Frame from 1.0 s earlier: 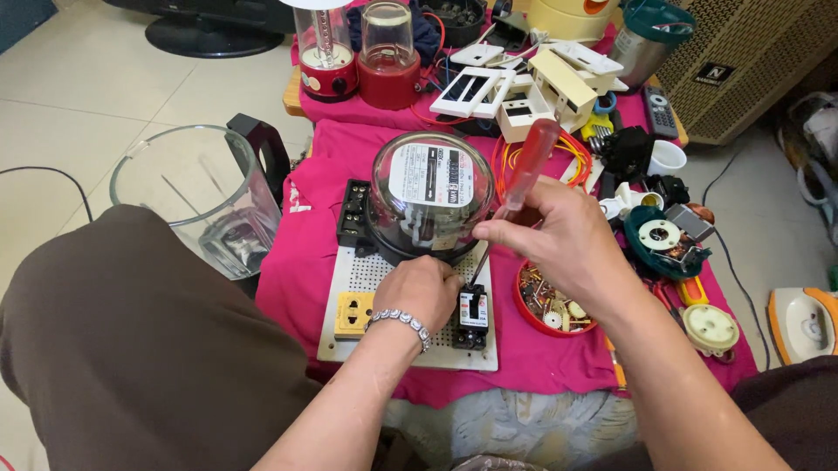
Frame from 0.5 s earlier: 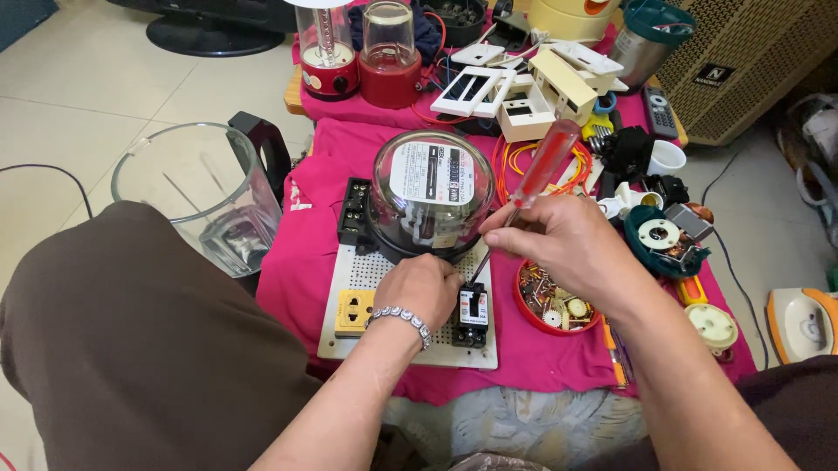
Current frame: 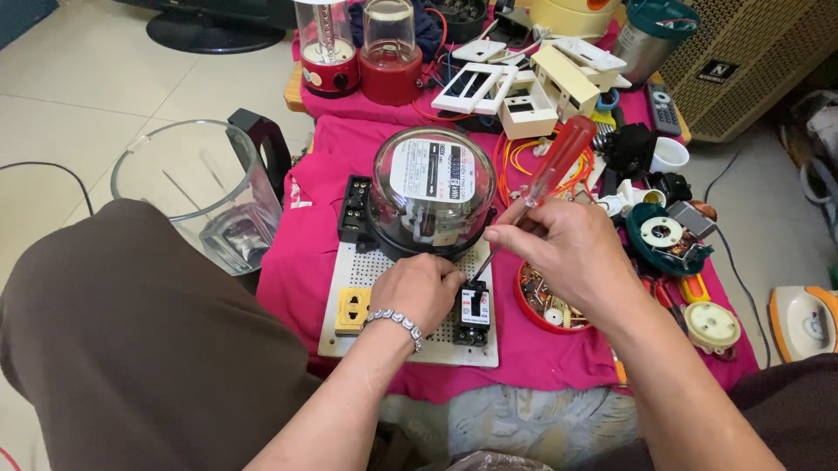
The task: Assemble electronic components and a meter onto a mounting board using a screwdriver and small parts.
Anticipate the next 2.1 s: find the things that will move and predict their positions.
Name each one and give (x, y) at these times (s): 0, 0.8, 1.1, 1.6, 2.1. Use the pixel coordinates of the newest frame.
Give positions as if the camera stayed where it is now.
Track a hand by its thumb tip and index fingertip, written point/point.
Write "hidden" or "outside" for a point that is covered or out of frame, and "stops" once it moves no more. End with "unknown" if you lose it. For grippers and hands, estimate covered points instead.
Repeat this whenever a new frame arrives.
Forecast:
red-handled screwdriver: (538, 187) (508, 190) (520, 188) (529, 196) (511, 189)
left hand: (450, 273)/(451, 282) (445, 276)/(449, 281) (480, 275)/(483, 260) (480, 274)/(478, 269) (483, 277)/(481, 277)
right hand: (496, 235)/(500, 237) (476, 239)/(492, 250) (485, 239)/(494, 246) (511, 157)/(477, 106) (456, 135)/(460, 143)

